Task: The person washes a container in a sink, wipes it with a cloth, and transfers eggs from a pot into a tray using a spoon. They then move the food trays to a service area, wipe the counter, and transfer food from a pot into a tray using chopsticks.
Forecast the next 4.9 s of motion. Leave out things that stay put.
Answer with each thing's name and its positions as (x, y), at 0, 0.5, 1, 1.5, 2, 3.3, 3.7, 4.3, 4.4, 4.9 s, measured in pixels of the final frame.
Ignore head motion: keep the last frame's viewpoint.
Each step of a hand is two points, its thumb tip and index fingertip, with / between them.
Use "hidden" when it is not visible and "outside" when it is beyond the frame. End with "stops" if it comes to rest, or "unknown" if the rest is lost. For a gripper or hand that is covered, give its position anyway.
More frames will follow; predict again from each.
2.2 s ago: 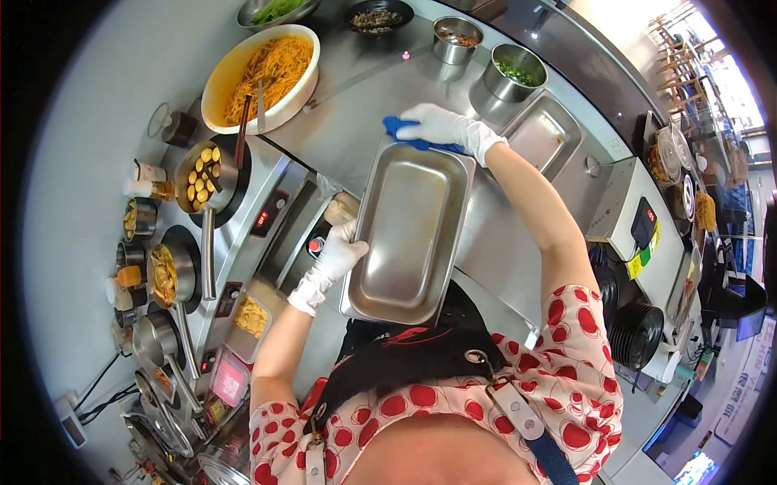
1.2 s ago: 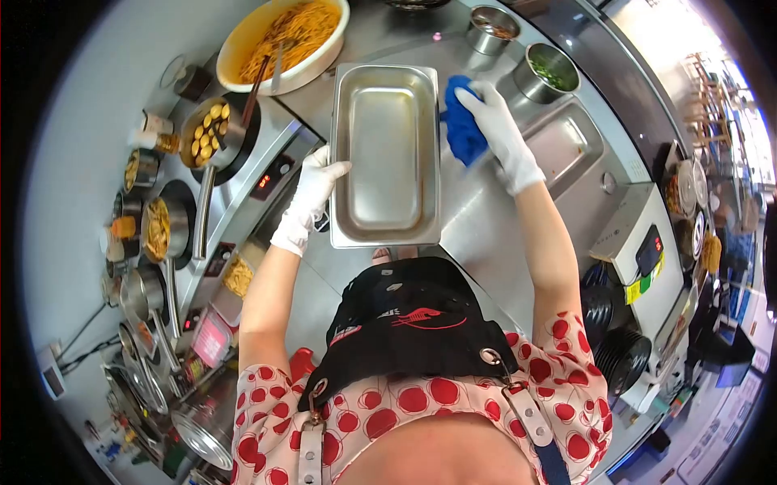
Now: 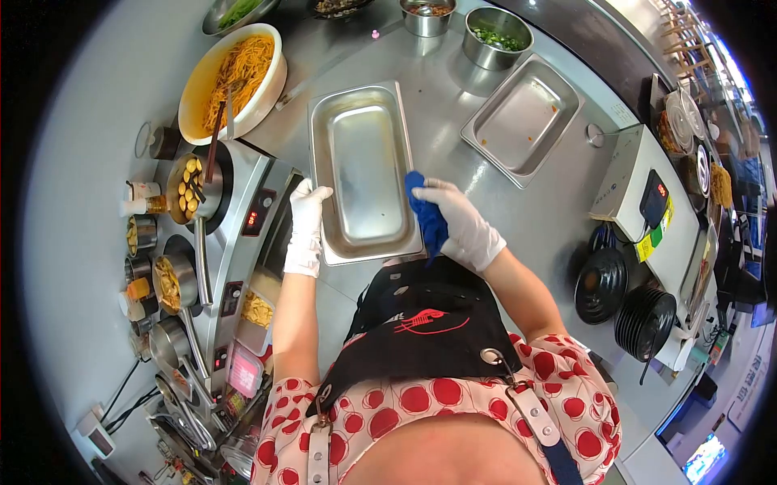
deep rectangular steel tray: (364, 172) (397, 168) (396, 139) (404, 138) stops
blue cloth: (426, 218) (462, 266) (540, 249) stops
long-handled steel saucepan: (194, 189) (194, 189) (194, 189) (194, 189) (194, 189) (193, 188) (195, 210) (227, 259) (247, 262) (335, 170)
black ladle: (198, 192) (198, 192) (198, 192) (198, 192) (198, 192) (184, 184) (185, 206) (232, 252) (253, 255) (372, 178)
batch of braised eggs: (189, 188) (189, 188) (189, 188) (189, 188) (189, 188) (186, 194) (187, 217) (219, 268) (238, 272) (326, 190)
left hand: (330, 190)/(329, 185) (361, 182)/(363, 173) (369, 150)/(367, 143) (309, 226)/(316, 222) (191, 287)/(213, 276) (198, 261)/(204, 254) (202, 289)/(208, 282) (239, 365)/(245, 352) (253, 374)/(259, 360) (309, 337)/(314, 319)
right hand: (416, 192)/(411, 191) (458, 251)/(450, 250) (546, 238)/(556, 234) (471, 215)/(465, 200) (214, 220)/(210, 195) (187, 191)/(192, 185) (189, 212)/(194, 205) (250, 260)/(253, 255) (276, 267)/(280, 262) (425, 207)/(416, 204)

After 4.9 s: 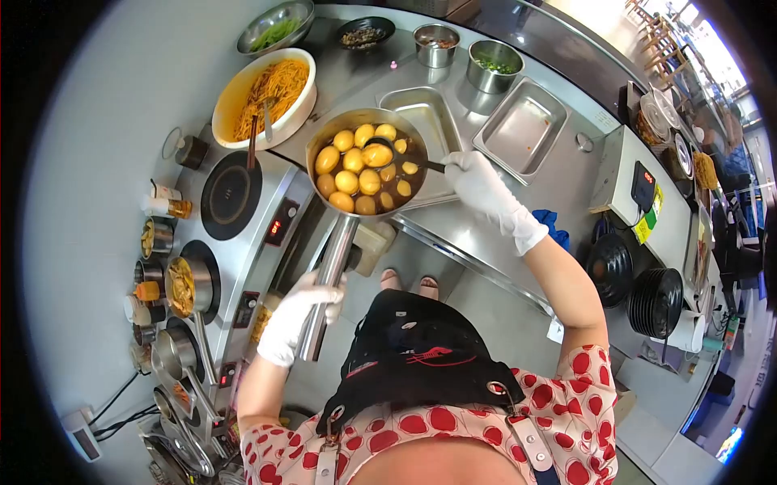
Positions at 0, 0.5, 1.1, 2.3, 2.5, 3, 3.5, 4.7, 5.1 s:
long-handled steel saucepan: (367, 162) (391, 118) (404, 119) (411, 117) (415, 115) (406, 101) (405, 90) (410, 80) (402, 83)
black ladle: (403, 158) (437, 123) (443, 116) (459, 120) (461, 118) (456, 121) (454, 125) (452, 128) (450, 132)
batch of braised eggs: (363, 167) (387, 122) (406, 128) (426, 153) (423, 163) (413, 154) stops
left hand: (340, 293)/(344, 282) (355, 201)/(353, 197) (395, 190)/(390, 191) (424, 208)/(400, 201) (423, 211)/(403, 198) (397, 202)/(379, 184) (378, 196)/(364, 170) (371, 184)/(359, 157) (375, 185)/(361, 164)
right hand: (448, 172)/(440, 174) (467, 132)/(463, 138) (477, 122)/(471, 127) (491, 120)/(487, 128) (492, 119)/(488, 125) (488, 122)/(483, 127) (486, 130)/(482, 135) (485, 133)/(481, 138) (483, 137)/(479, 141)

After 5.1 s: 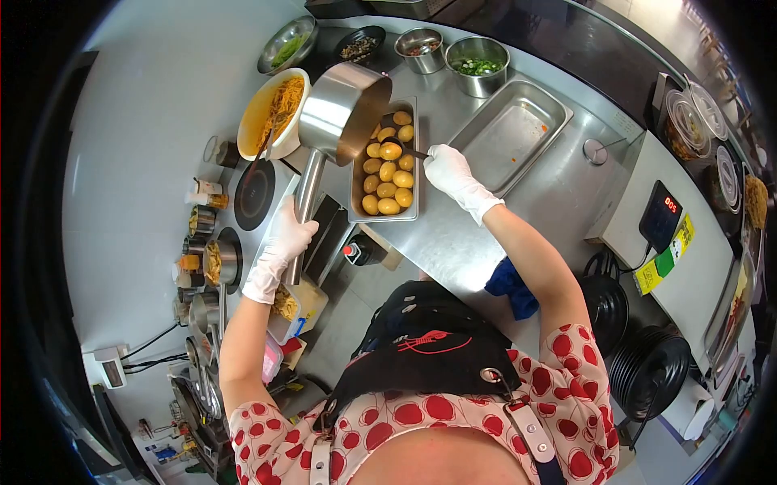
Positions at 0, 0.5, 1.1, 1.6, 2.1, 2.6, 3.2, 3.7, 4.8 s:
long-handled steel saucepan: (346, 113) (334, 135) (292, 203) (234, 231) (232, 210) stops
black ladle: (408, 150) (403, 157) (404, 164) (396, 165) (398, 186) (400, 198) (400, 202) (404, 194) (404, 190)
left hand: (307, 221)/(298, 204) (298, 235)/(297, 224) (280, 300)/(301, 287) (247, 278)/(255, 272) (243, 249)/(251, 245) (281, 243)/(281, 237) (359, 209)/(360, 205) stops
right hand: (430, 160)/(431, 162) (425, 162)/(426, 164) (436, 164)/(434, 170) (431, 169)/(426, 175) (427, 204)/(424, 202) (429, 220)/(428, 216) (430, 220)/(429, 216) (439, 194)/(437, 190) (443, 230)/(428, 204)

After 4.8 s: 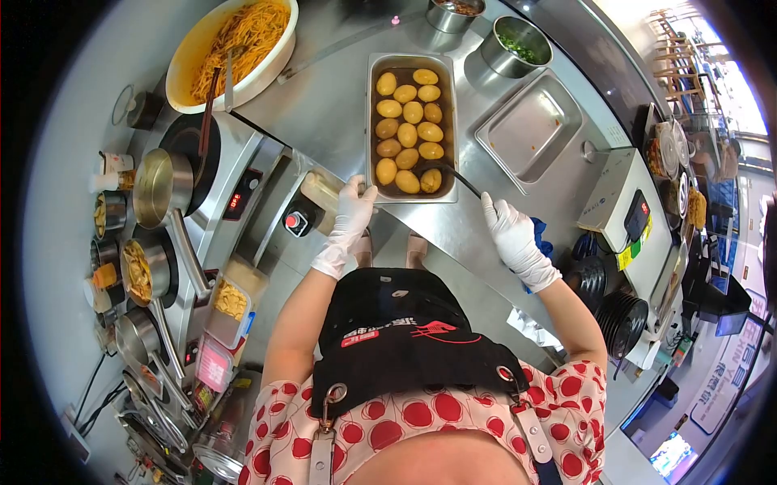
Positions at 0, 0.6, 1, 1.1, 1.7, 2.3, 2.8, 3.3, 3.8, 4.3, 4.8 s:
black ladle: (450, 171) (456, 146) (446, 95) (441, 96) (452, 109) (457, 143) (453, 178) (437, 138) (427, 127) (430, 128) (427, 166)
right hand: (499, 222)/(488, 193) (503, 201)/(496, 172) (485, 138)/(478, 113) (478, 136)/(472, 113) (483, 105)/(482, 111) (515, 155)/(505, 155) (508, 220)/(495, 193) (483, 189)/(475, 162) (472, 169)/(466, 144) (483, 171)/(473, 146) (476, 210)/(467, 183)

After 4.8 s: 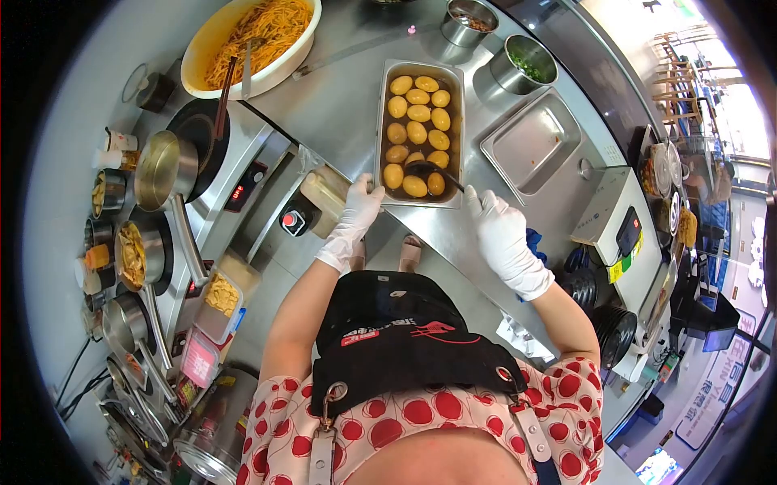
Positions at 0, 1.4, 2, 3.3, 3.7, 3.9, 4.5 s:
black ladle: (437, 170) (458, 108) (445, 122) (436, 187) (442, 163) (449, 116) (437, 91)
right hand: (481, 215)/(474, 188) (500, 128)/(491, 121) (493, 177)/(487, 150) (480, 217)/(473, 199) (495, 178)/(484, 181) (489, 137)/(480, 134) (475, 147)/(471, 120)

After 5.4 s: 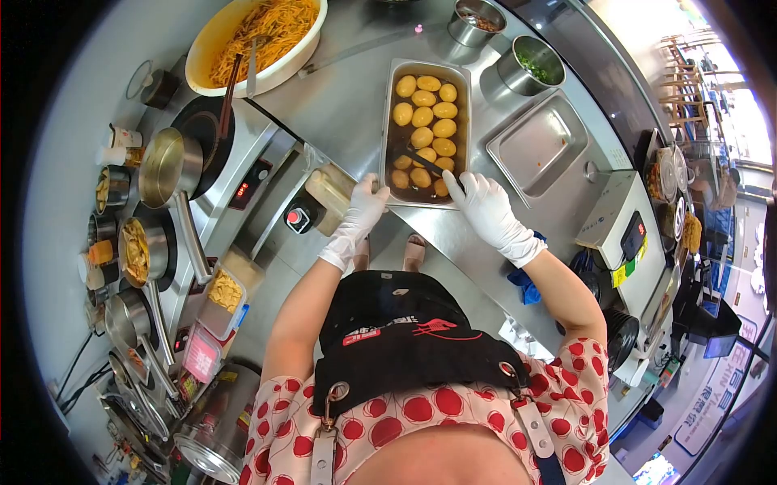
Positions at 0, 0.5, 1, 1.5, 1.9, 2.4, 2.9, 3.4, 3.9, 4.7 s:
black ladle: (422, 161) (445, 152) (450, 159) (465, 143) (470, 153) (471, 145) (472, 150) (468, 179) (468, 149) (464, 152)
right hand: (467, 200)/(453, 172) (495, 210)/(486, 182) (495, 205)/(487, 181) (509, 196)/(501, 169) (513, 200)/(504, 172) (519, 194)/(510, 168) (523, 203)/(515, 175) (517, 216)/(502, 189) (510, 198)/(503, 172) (501, 201)/(497, 175)

